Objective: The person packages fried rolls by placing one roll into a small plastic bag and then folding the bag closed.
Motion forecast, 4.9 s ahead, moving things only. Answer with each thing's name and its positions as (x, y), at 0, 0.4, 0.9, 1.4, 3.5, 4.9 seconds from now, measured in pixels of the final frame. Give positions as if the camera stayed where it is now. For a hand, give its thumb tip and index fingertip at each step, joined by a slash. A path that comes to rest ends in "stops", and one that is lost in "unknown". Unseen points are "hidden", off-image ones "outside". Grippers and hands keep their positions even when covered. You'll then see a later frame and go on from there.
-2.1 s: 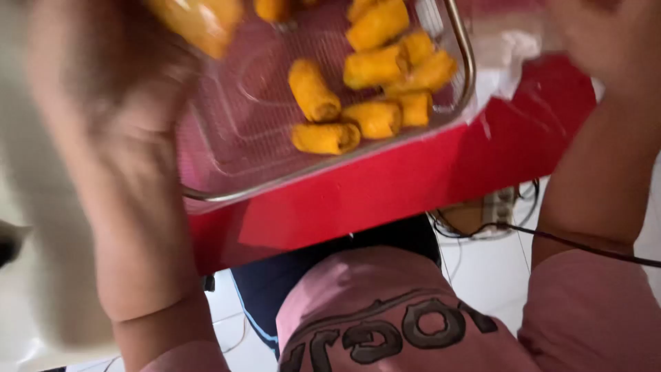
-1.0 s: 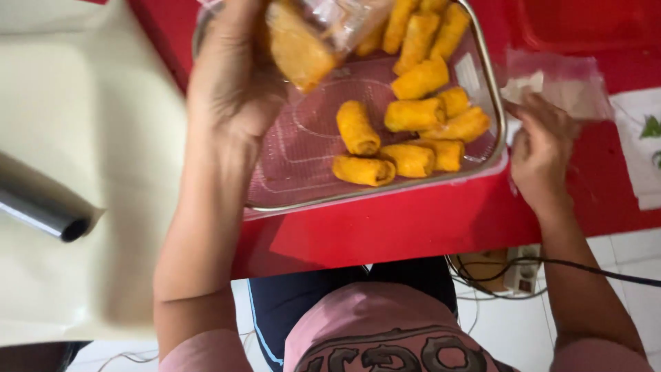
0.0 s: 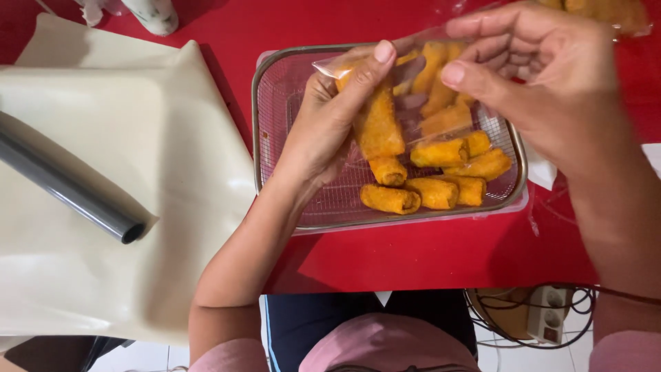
small clear plastic bag with a fried roll: (398, 95) (401, 92) (387, 92) (355, 75) (400, 92) (414, 94)
small green chili: hidden hidden hidden hidden outside (427, 83)
left hand: (383, 60)/(405, 54) (398, 90)/(404, 63) (387, 71)/(399, 53) (335, 38)/(342, 30) (377, 50)/(406, 47) (376, 61)/(389, 86)
right hand: (452, 80)/(456, 34) (441, 44)/(439, 37) (422, 99)/(379, 63) (570, 95)/(571, 96) outside (459, 68)/(443, 55)

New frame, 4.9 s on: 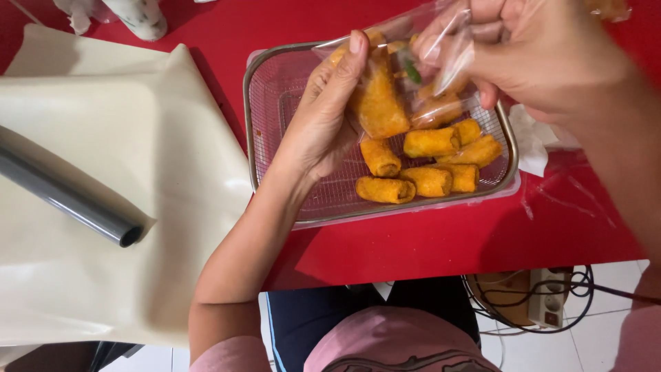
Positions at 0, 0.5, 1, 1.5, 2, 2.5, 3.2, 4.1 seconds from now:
small clear plastic bag with a fried roll: (398, 81) (397, 83) (398, 85) (404, 89) (409, 85) (400, 96) (387, 68) (436, 81)
small green chili: (411, 70) (417, 102) (413, 96) (413, 94) (412, 110) (411, 130) (385, 79) (462, 89)
left hand: (355, 46)/(372, 73) (364, 45)/(400, 48) (379, 60)/(408, 24) (381, 63)/(412, 29) (382, 65)/(412, 32) (388, 69)/(417, 36) (335, 50)/(371, 27) (402, 78)/(406, 44)
right hand: (442, 54)/(425, 41) (438, 74)/(425, 64) (436, 95)/(423, 72) (437, 111)/(435, 79) (438, 106)/(434, 79) (434, 109)/(419, 103) (440, 71)/(451, 49) (501, 47)/(468, 34)

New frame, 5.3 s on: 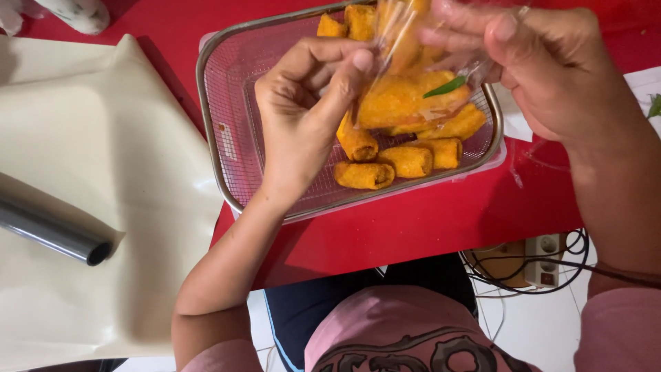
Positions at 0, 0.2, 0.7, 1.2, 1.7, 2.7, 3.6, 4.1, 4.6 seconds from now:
small clear plastic bag with a fried roll: (415, 77) (416, 78) (420, 76) (404, 84) (399, 82) (411, 76) (384, 110) (388, 115) (374, 95)
small green chili: (445, 88) (443, 87) (452, 90) (425, 102) (413, 81) (416, 88) (382, 110) (384, 117) (374, 99)
crumpled white tissue: (513, 119) (513, 119) (513, 119) (513, 119) (503, 91) hidden hidden hidden (506, 81)
left hand: (365, 67)/(366, 51) (374, 72)/(364, 43) (347, 72)/(349, 68) (360, 49)/(372, 40) (360, 52)/(370, 48) (370, 58)/(385, 43) (366, 75)/(379, 48) (373, 76)/(394, 60) (353, 65)/(375, 43)
right hand: (497, 34)/(449, 16) (496, 37)/(444, 16) (511, 39)/(461, 25) (555, 41)/(545, 43) (511, 116)/(486, 98) (468, 86)/(457, 68) (382, 17)/(385, 15) (397, 15)/(422, 31) (543, 9)/outside

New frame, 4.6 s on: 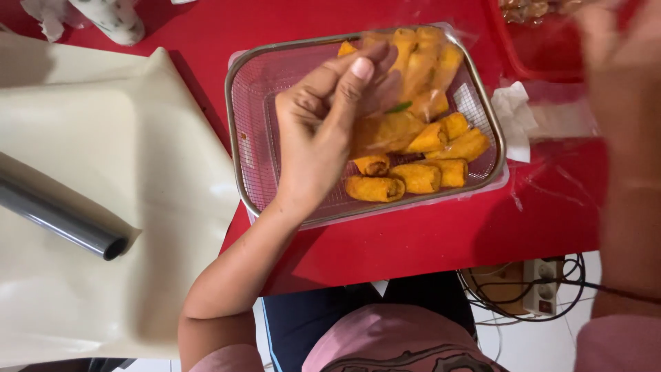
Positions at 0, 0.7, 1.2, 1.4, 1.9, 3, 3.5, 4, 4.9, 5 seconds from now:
small clear plastic bag with a fried roll: (398, 103) (397, 101) (398, 108) (396, 105) (406, 113) (337, 174) (328, 187) (326, 198) stops
small green chili: (398, 107) (409, 103) (414, 113) (414, 119) (420, 112) (350, 164) (344, 173) (338, 174) (346, 172) (346, 176)
left hand: (382, 75)/(401, 57) (343, 57)/(368, 36) (367, 75)/(376, 39) (377, 83)/(378, 39) (378, 102)/(398, 89) (287, 166)/(311, 143) (286, 178)/(307, 163) (275, 193)/(280, 203) (289, 209)/(280, 150) (291, 206)/(285, 170)
right hand: (548, 40)/(555, 28) (581, 80)/(584, 69) (598, 64)/(592, 54) (517, 88)/(512, 77) (452, 120)/(434, 87) (392, 151)/(371, 137) (385, 176)/(359, 158) (382, 178)/(363, 177) (390, 182)/(369, 187) (393, 181)/(370, 188)

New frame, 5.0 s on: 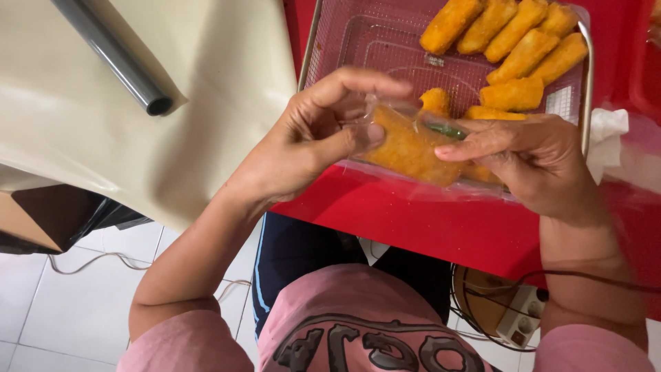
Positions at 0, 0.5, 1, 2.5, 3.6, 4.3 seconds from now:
small clear plastic bag with a fried roll: (413, 145) (411, 154) (411, 150) (406, 133) (403, 128) (413, 129)
small green chili: (446, 130) (443, 137) (441, 136) hidden (401, 158) (414, 163)
left hand: (381, 138)/(402, 92) (340, 120)/(374, 143) (380, 162)/(377, 144) (397, 163)/(392, 101) (388, 133)/(382, 93) (388, 131)/(393, 90)
right hand: (477, 160)/(455, 155) (470, 167)/(450, 162) (468, 171)/(451, 154) (419, 155)/(429, 111) (433, 155)/(425, 105) (445, 153)/(427, 101)

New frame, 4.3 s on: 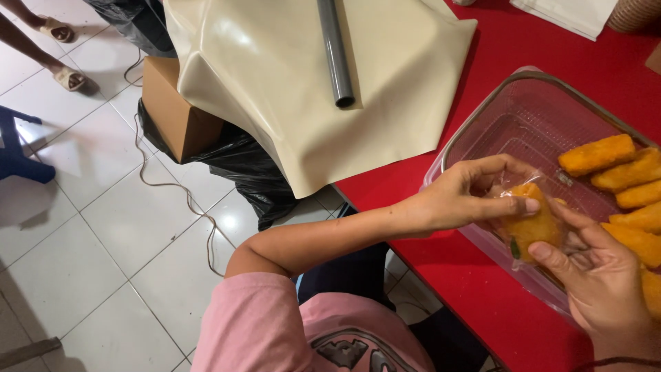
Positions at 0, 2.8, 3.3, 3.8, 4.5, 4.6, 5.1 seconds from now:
left hand: (524, 208)/(539, 182) (414, 226)/(430, 195) (416, 221)/(433, 190) (419, 221)/(434, 190) (431, 226)/(458, 197) (487, 232)/(520, 199) (558, 228)/(558, 201)
right hand: (541, 256)/(546, 206) outside outside outside outside outside outside

